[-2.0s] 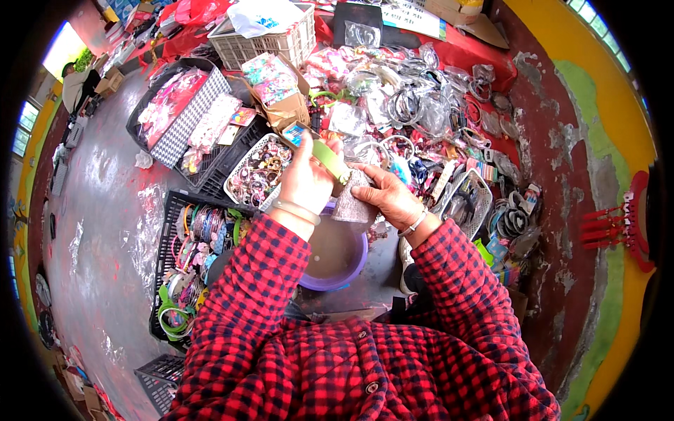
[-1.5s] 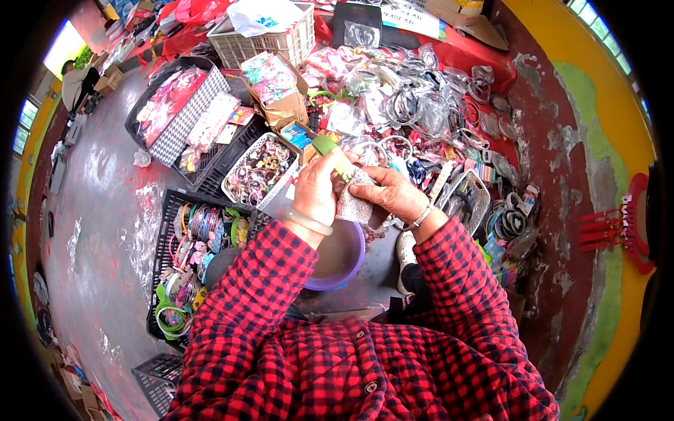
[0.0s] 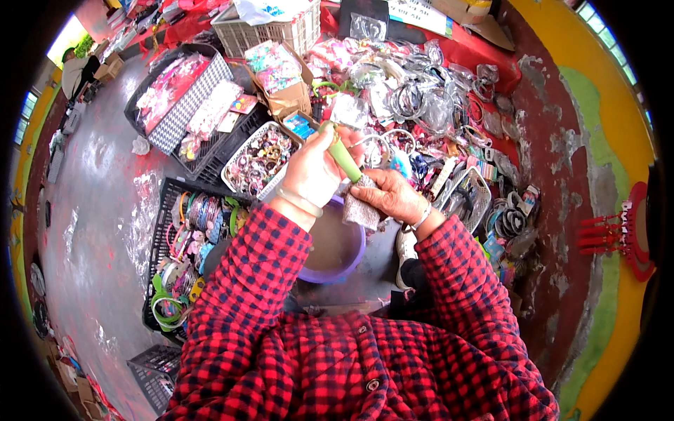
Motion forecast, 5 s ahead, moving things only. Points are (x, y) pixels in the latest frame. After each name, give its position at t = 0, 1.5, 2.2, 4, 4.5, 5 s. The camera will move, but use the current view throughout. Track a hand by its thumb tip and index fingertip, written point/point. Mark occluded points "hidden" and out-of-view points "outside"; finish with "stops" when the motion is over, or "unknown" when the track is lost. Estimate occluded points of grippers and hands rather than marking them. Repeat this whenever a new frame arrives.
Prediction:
green headband with gold ornament: (340, 154) (236, 148) (258, 155) (273, 151) stops
grey cleaning cloth: (362, 205) (328, 252) (337, 234) (324, 234) (332, 225) (322, 232)
left hand: (325, 124)/(345, 133) (224, 133)/(238, 133) (246, 130)/(259, 133) (264, 126)/(273, 135) stops
right hand: (353, 192)/(351, 192) (335, 246)/(335, 246) (332, 235)/(330, 225) (322, 228)/(316, 220) (329, 216)/(320, 203) (314, 218)/(317, 225)

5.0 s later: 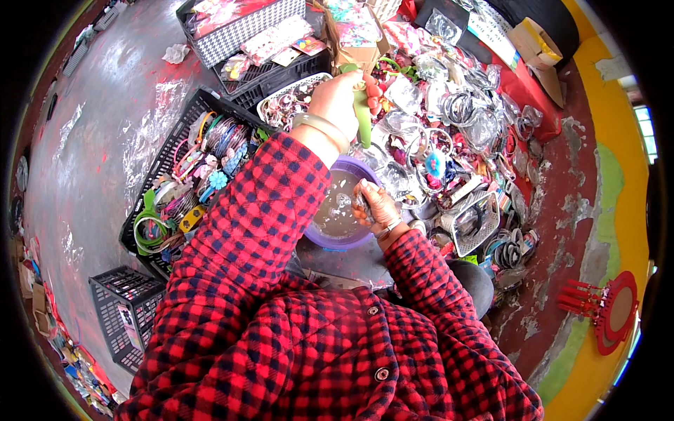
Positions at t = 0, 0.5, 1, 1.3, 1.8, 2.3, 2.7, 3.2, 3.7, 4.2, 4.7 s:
green headband with gold ornament: (360, 103) (362, 104) (362, 104) (366, 90) (434, 112) (441, 108) (441, 125) (433, 119) (443, 124) (443, 112) (450, 125)
grey cleaning cloth: (361, 200) (359, 204) (361, 201) (361, 208) (450, 137) (449, 163) (443, 166) (453, 149) (444, 196) (491, 165) (453, 164)
left hand: (361, 74)/(369, 85) (361, 74)/(370, 86) (360, 71)/(370, 84) (348, 58)/(378, 77) (451, 150)/(453, 121) (442, 145)/(440, 131) (434, 156)/(436, 142) (435, 147)/(444, 127) (440, 148)/(446, 132) (444, 148)/(445, 149) (441, 174)/(443, 175)
right hand: (360, 183)/(358, 191) (356, 189)/(355, 195) (358, 182)/(356, 193) (363, 193)/(358, 189) (476, 138)/(462, 117) (469, 161)/(463, 142) (466, 168)/(462, 149) (473, 154)/(460, 139) (452, 160)/(439, 152) (502, 159)/(486, 143) (466, 153)/(459, 144)

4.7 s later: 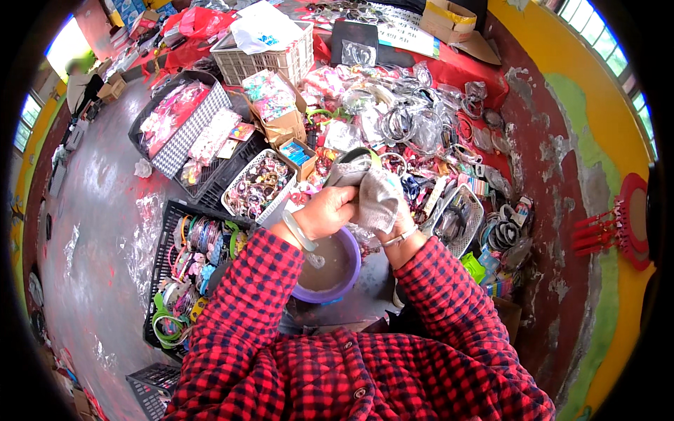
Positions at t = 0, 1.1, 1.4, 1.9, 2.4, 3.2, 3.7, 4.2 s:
green headband with gold ornament: (353, 160) (367, 179) (365, 173) (365, 164) (374, 162) (391, 183) (362, 175) (362, 176)
grey cleaning cloth: (372, 192) (390, 184) (378, 189) (375, 189) (366, 188) (429, 164) (380, 178) (386, 182)
left hand: (362, 207)/(367, 206) (364, 227)/(361, 227) (358, 210)/(356, 205) (359, 229)/(358, 225) (356, 213)/(361, 206) (363, 218)/(361, 214) (357, 213)/(356, 210) (357, 216)/(356, 214)
right hand: (380, 175)/(370, 172) (395, 161)/(381, 158) (393, 170)/(382, 161) (391, 167)/(377, 162) (374, 184)/(369, 169) (440, 151)/(428, 143) (404, 157)/(398, 149) (390, 164)/(384, 160)

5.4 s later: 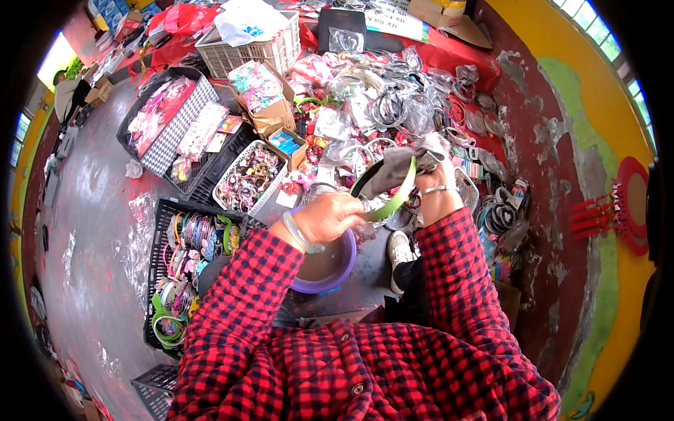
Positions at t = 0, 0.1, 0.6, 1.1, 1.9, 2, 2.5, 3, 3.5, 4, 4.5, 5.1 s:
green headband with gold ornament: (390, 194) (371, 167) (348, 187) (335, 181) (314, 172) (310, 167) (313, 150) (305, 166) (318, 161) (316, 163) (309, 163) (319, 163)
grey cleaning cloth: (403, 167) (412, 162) (364, 148) (312, 175) (369, 162) (372, 169) (341, 183) (334, 191) (349, 186) (346, 190) (344, 191) (349, 188)
left hand: (361, 215)/(361, 210) (354, 199)/(354, 197) (326, 156)/(352, 164) (284, 143)/(313, 135) (303, 152)/(311, 145) (302, 153)/(307, 144) (324, 160)/(330, 153) (284, 141)/(300, 142) (304, 145)/(325, 145) (307, 151)/(326, 147) (291, 147)/(306, 144) (312, 155)/(328, 153)
right hand: (436, 135)/(427, 132) (448, 135)/(436, 129) (375, 142)/(364, 146) (332, 196)/(314, 170) (390, 142)/(377, 137) (393, 138)/(376, 137) (335, 181)/(335, 178) (330, 193)/(324, 187) (358, 163)/(346, 164) (338, 179)/(331, 169) (333, 186)/(326, 182) (337, 183)/(330, 177)

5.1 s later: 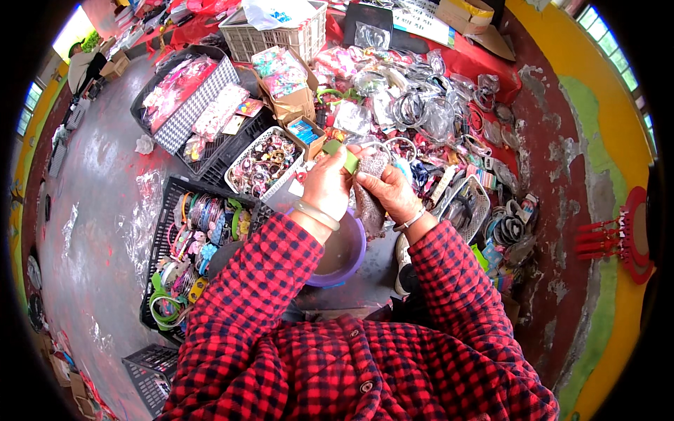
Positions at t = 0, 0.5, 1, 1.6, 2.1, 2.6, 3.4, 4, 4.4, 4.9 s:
green headband with gold ornament: (342, 156) (326, 156) (307, 145) (291, 127) (160, 226) (149, 324) (151, 305) (154, 307) stops
grey cleaning cloth: (370, 184) (361, 191) (390, 161) (359, 194) (378, 177) (375, 204) (389, 217) (388, 220) (383, 221) (381, 222)
left hand: (337, 147)/(352, 146) (303, 133)/(317, 130) (279, 123)/(305, 123) (274, 117)/(297, 114) (164, 203)/(172, 194) (150, 324)/(151, 320) (162, 297)/(164, 292) (152, 308)/(154, 305) (157, 304)/(161, 299) (160, 304)/(164, 299)
right hand: (359, 178)/(351, 171) (351, 185)/(344, 183) (399, 146)/(389, 144) (371, 182)/(360, 167) (383, 178)/(376, 168) (383, 203)/(373, 191) (396, 212)/(389, 202) (394, 214)/(387, 206) (388, 214)/(381, 206) (388, 217)/(380, 208)

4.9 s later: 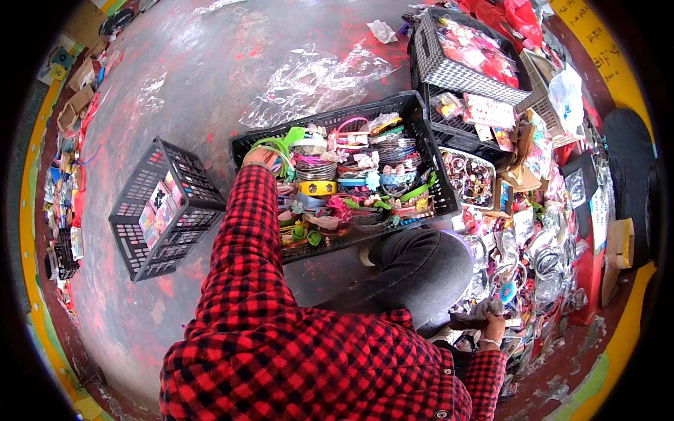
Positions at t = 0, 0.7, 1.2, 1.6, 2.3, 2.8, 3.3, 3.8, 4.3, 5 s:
grey cleaning cloth: (481, 312) (479, 315) (492, 314) (532, 351) (508, 310) (511, 292) (510, 308) (512, 324) (465, 362) hidden
left hand: (260, 145)/(269, 145) (274, 137)/(280, 145) (252, 149)/(262, 152) (295, 128)/(300, 131) (529, 292)/(525, 301) (523, 283)/(519, 287) (519, 307)/(518, 312) (493, 351)/(501, 339) (497, 333)/(496, 330) (483, 319)/(480, 317)
right hand: (489, 314)/(490, 303) (487, 316)/(489, 305) (499, 316)/(499, 307) (555, 353)/(552, 340) (513, 313)/(517, 302) (509, 306)/(517, 290) (514, 313)/(519, 302) (524, 324)/(521, 315) (471, 350)/(468, 347) (426, 338)/(426, 338)

